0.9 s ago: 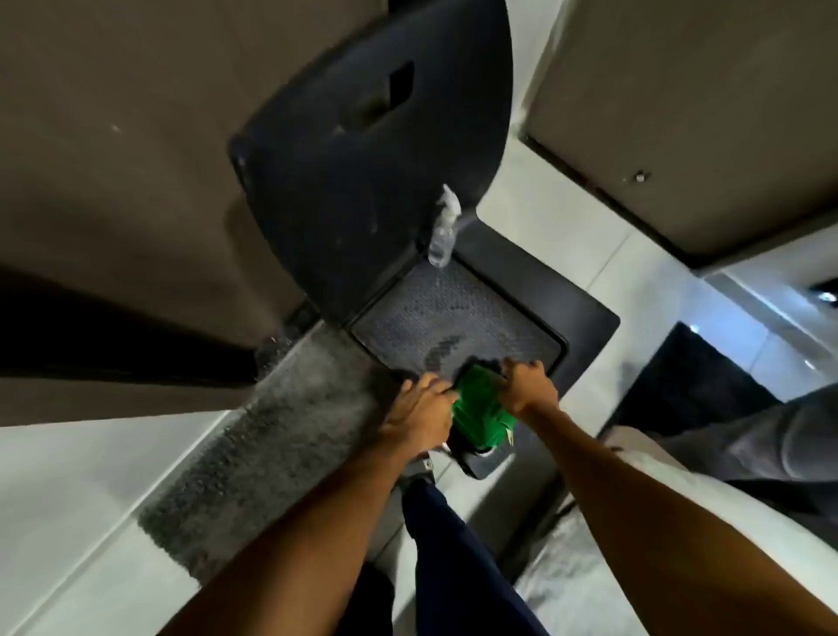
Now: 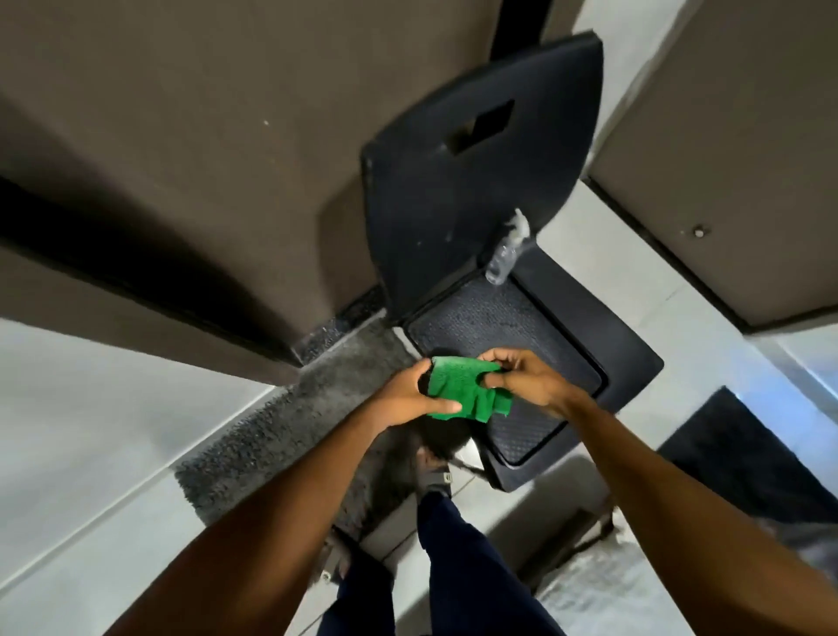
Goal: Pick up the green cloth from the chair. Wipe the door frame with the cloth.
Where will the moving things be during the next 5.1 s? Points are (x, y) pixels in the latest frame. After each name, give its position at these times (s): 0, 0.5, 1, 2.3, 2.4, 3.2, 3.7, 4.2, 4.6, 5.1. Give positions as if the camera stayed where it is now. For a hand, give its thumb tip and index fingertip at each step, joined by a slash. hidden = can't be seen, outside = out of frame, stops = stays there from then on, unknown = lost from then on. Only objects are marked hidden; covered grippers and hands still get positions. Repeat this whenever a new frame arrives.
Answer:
green cloth: (466, 388) (153, 313) hidden hidden hidden hidden hidden hidden hidden hidden
left hand: (457, 406)/(445, 366) (85, 317)/(85, 312) unknown
right hand: (487, 389)/(475, 377) (188, 303)/(189, 247) unknown

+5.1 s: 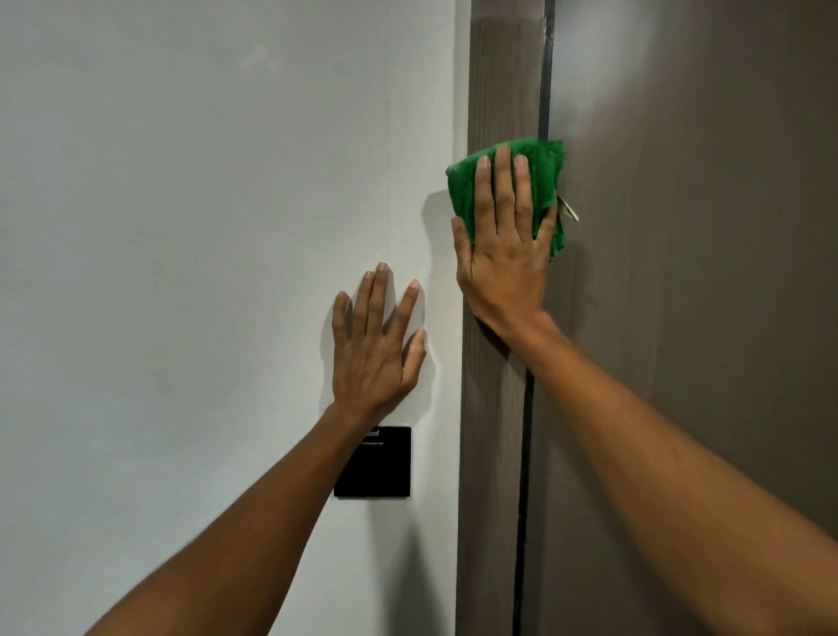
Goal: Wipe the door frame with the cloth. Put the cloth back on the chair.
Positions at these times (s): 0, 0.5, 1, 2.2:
green cloth: (507, 194) (501, 410) (514, 427) outside
left hand: (420, 332)/(406, 282) (428, 374)/(419, 333) (480, 450)/(460, 428) outside
right hand: (463, 217)/(491, 167) (449, 436)/(486, 382) (510, 428)/(550, 378) outside

